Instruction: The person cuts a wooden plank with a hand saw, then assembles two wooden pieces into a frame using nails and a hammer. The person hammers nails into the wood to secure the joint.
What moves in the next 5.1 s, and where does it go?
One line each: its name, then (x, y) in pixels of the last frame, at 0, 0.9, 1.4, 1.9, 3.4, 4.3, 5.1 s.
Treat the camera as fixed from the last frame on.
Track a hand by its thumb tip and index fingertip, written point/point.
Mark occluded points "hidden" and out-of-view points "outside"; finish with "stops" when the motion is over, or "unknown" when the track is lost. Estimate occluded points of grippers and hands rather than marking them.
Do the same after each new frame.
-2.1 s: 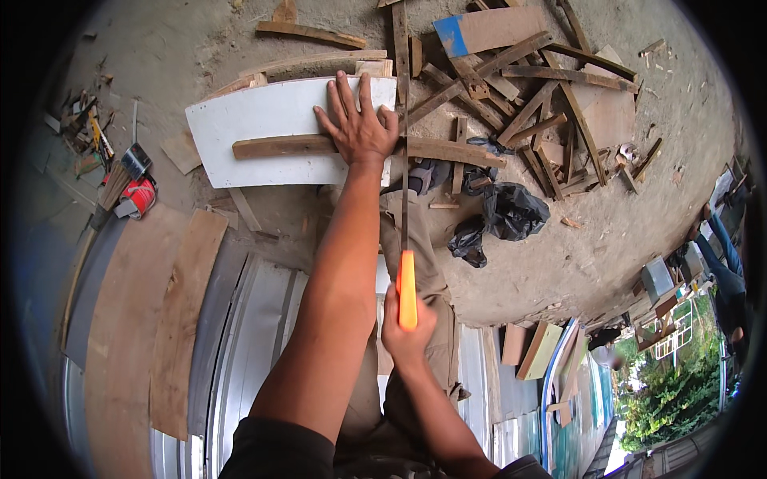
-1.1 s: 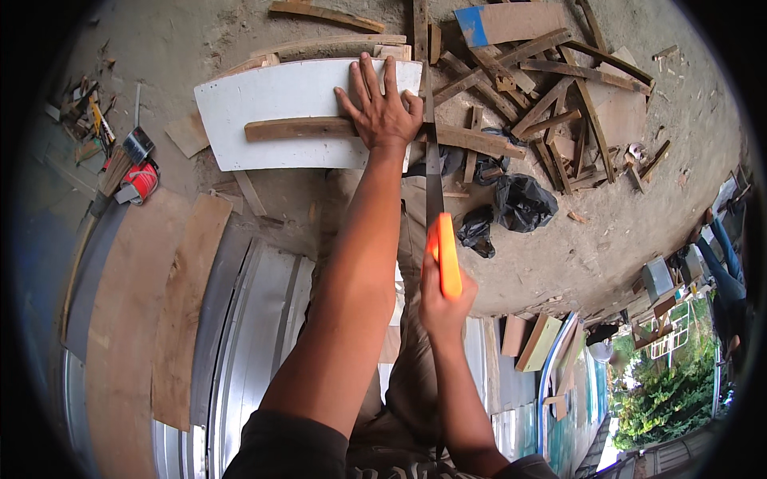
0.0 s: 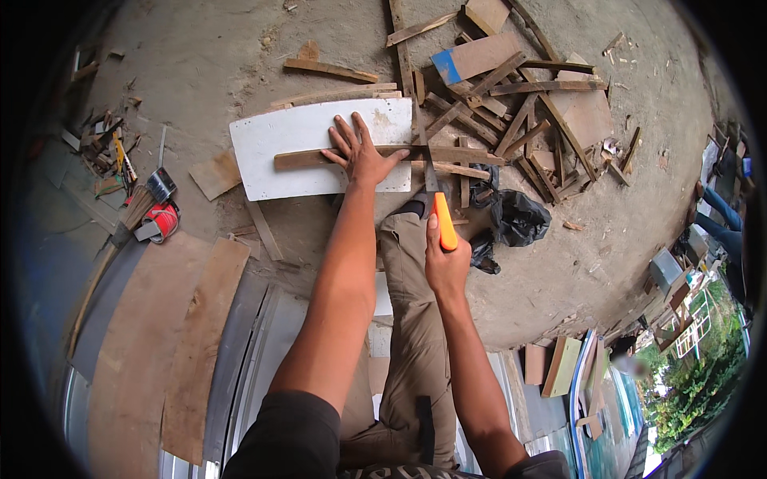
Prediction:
hand saw with orange handle: (437, 201) (437, 212) (443, 240) (429, 172) (430, 257) (427, 211) (428, 211)
left hand: (405, 158)/(351, 117) (406, 159)/(354, 116) (407, 161)/(357, 119) (392, 125)/(362, 96) (389, 122)/(369, 97) (387, 129)/(369, 99) (396, 118)/(379, 95)
right hand: (431, 219)/(431, 243) (429, 237)/(431, 261) (440, 289)/(439, 299) (418, 187)/(422, 202) (419, 309)/(420, 315) (413, 236)/(416, 246) (417, 252)/(417, 253)

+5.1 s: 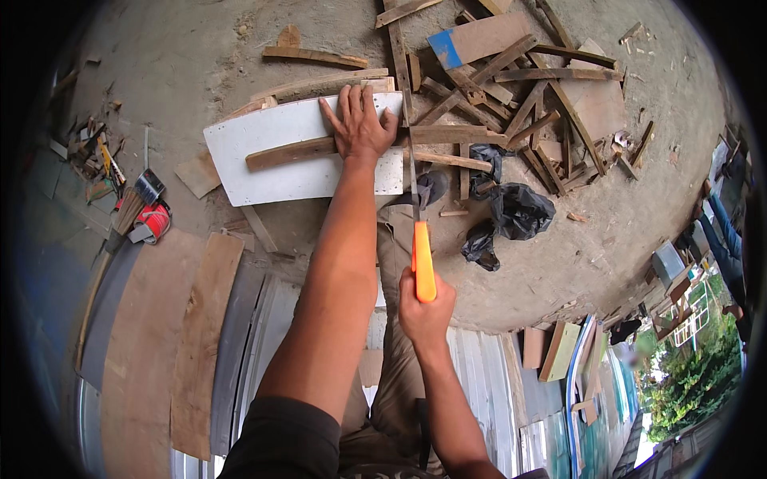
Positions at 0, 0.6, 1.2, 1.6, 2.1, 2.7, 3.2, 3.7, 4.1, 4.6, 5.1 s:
hand saw with orange handle: (419, 228) (422, 241) (419, 202) (423, 186) (430, 170) (428, 165) (427, 167) (424, 152) (429, 178) (424, 208) (466, 260)
left hand: (387, 111)/(367, 86) (394, 117)/(382, 84) stops
right hand: (406, 275)/(406, 274) (411, 292)/(409, 290) (403, 235)/(405, 245) (409, 213)/(409, 227) (416, 193)/(416, 213) (412, 190)/(414, 207) (413, 193)/(415, 210) (409, 171)/(411, 189) (415, 204)/(418, 218) (408, 255)/(408, 262) (449, 291)/(452, 292)

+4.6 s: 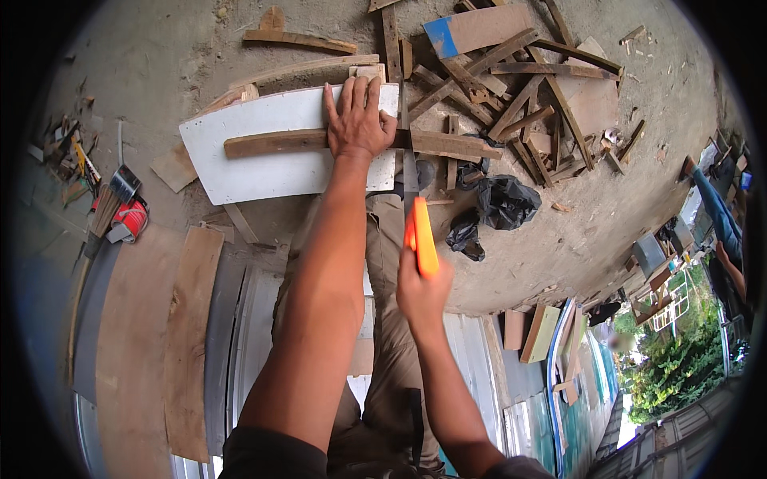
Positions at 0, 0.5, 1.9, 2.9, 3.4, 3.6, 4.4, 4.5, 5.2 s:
hand saw with orange handle: (416, 206) (455, 255) (492, 167) stops
short brown wooden plank: (315, 139) (313, 139) (282, 97) (283, 99) (282, 99) (283, 97) (301, 354) stops
long dark wooden beam: hidden hidden (521, 97) outside (414, 16) (430, 36) (390, 248) (374, 299) (393, 346)
long brown wooden beam: (391, 48) (391, 48) (391, 48) (391, 48) outside (428, 42) (293, 390) (282, 409) (310, 393)
left hand: (381, 115)/(376, 80) (380, 112)/(375, 78) (330, 113)/(334, 89) (335, 125)/(310, 96) (334, 122)/(310, 96) (335, 118)/(313, 93) (316, 436)/(240, 371) (306, 452)/(251, 421) (302, 289)/(318, 243)
right hand: (402, 258)/(402, 266) (440, 289)/(442, 290) (498, 104)/(510, 97) (400, 44)/(409, 37) (415, 36)/(425, 36) (423, 18)/(430, 12) (339, 265)/(354, 223) (332, 312)/(339, 286) (384, 394)/(364, 342)

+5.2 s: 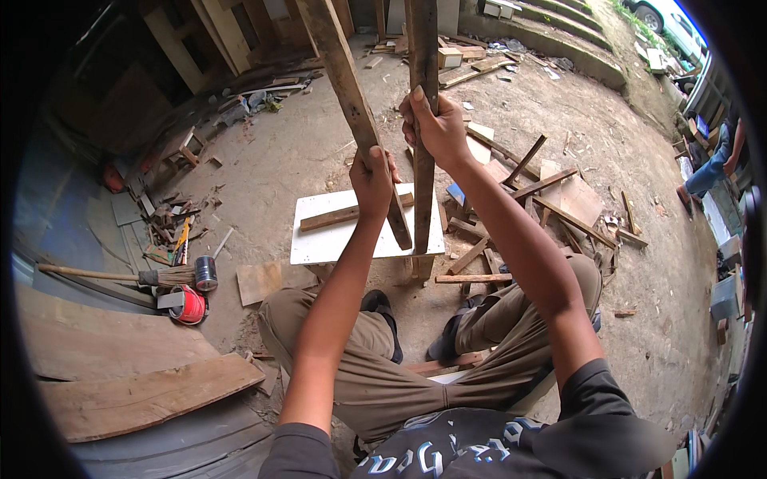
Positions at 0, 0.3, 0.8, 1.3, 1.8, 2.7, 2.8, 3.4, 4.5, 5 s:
short brown wooden plank: (350, 213) (350, 213) (350, 213) (350, 213) (350, 213) (362, 210) (362, 211) (363, 208) (383, 210) (363, 203)
short weathered wooden plank: (475, 278) (475, 278) (475, 278) (475, 278) (475, 278) (475, 278) (475, 278) (475, 278) (473, 284) (460, 266)
long dark wooden beam: (423, 114) (424, 107) (403, 56) (384, 22) (411, 104) (443, 197) (446, 204) (467, 206) (485, 277) (485, 277)
long brown wooden beam: (362, 126) (379, 115) (382, 86) (368, 62) (396, 113) (431, 198) (436, 206) (460, 205) (447, 174) (447, 174)
left hand: (375, 145)/(387, 156) (385, 159)/(397, 165) (387, 150)/(393, 154) (402, 158)/(401, 159) (423, 194)/(418, 189) (390, 207)/(382, 211) (387, 207)/(378, 208) (376, 225)/(361, 206) (392, 228)/(371, 221) (386, 194)/(371, 200)
right hand: (413, 87)/(406, 108) (405, 91)/(400, 112) (396, 94)/(391, 105) (388, 105)/(385, 112) (396, 126)/(393, 126) (415, 166)/(431, 173) (421, 169)/(438, 175) (457, 206)/(471, 203) (456, 290)/(454, 285) (455, 274)/(456, 267)

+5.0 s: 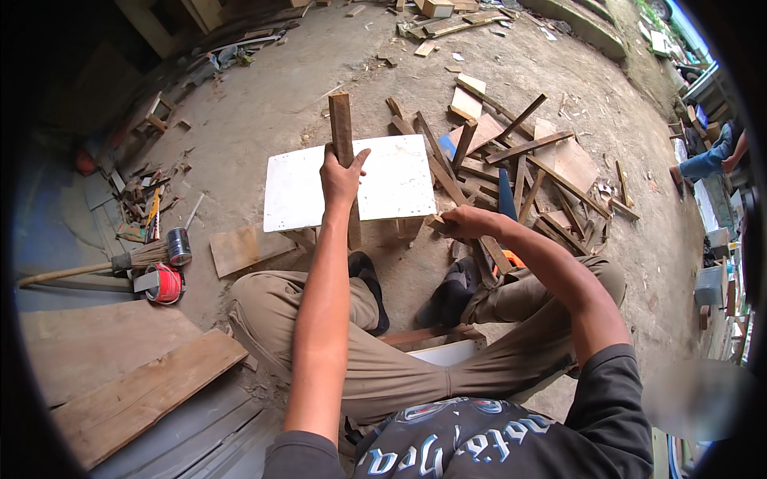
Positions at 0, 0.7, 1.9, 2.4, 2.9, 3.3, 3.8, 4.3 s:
short brown wooden plank: (345, 162) (446, 183) (465, 179) (465, 198) (481, 181) (416, 183) (378, 186) (355, 184)
short weathered wooden plank: (453, 229) (473, 179) (472, 188) (469, 207) (484, 191) (418, 190) (385, 192) (366, 188)
long dark wooden beam: (443, 180) (443, 180) (443, 180) (443, 180) (443, 180) (443, 180) (458, 186) (448, 166)
long brown wooden beam: (436, 150) (436, 150) (436, 150) (436, 150) (436, 150) (436, 150) (436, 150) (438, 130)
left hand: (370, 148)/(353, 155) (443, 140)/(457, 150) (473, 148)/(472, 159) (483, 162)/(479, 178) (502, 193)/(494, 197) (427, 176)/(424, 185) (390, 183)/(371, 188) (368, 165)/(340, 157)
right hand: (446, 237)/(446, 228) (472, 118)/(457, 114) (477, 129)/(461, 137) (471, 135)/(462, 153) (476, 131)/(468, 138) (461, 192)/(479, 191) (459, 234)/(464, 231) (464, 218)/(469, 214)

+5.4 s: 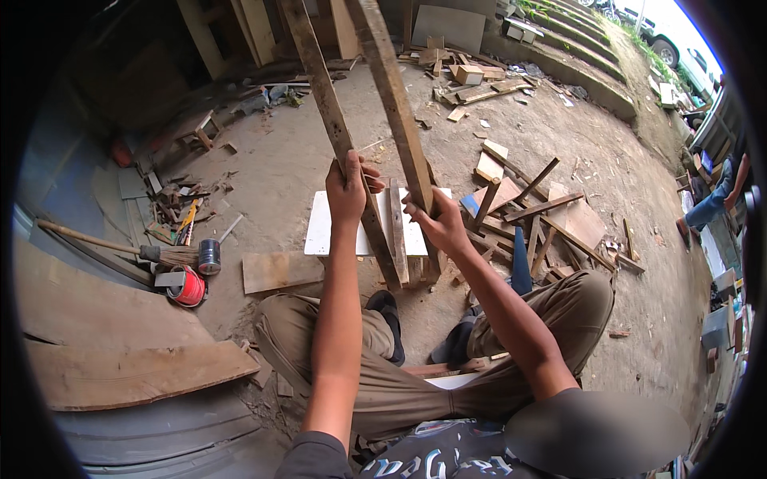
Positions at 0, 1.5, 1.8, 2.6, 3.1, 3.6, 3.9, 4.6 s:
short weathered wooden plank: (397, 230) (397, 230) (397, 230) (397, 230) (395, 221) (428, 225) (443, 240) (448, 236)
long dark wooden beam: (409, 144) (409, 192) (400, 194) (353, 201) (340, 209) (359, 203) (382, 211) (386, 207)
long brown wooden beam: (343, 150) (339, 209) (336, 210) (323, 215) (315, 222) (327, 215) (353, 220) (357, 215)
left hand: (351, 151)/(365, 163) (338, 236)/(358, 236) (347, 214)/(356, 211) (355, 215)/(354, 202) (353, 232)/(342, 224) (366, 226)/(357, 213) (389, 256)/(382, 240) (399, 259)/(390, 245)
right hand: (408, 205)/(411, 188) (397, 240)/(405, 220) (386, 246)/(393, 226) (394, 201)/(407, 210) (382, 233)/(394, 237) (467, 223)/(452, 212) (480, 244)/(461, 227) (480, 240)/(457, 223)

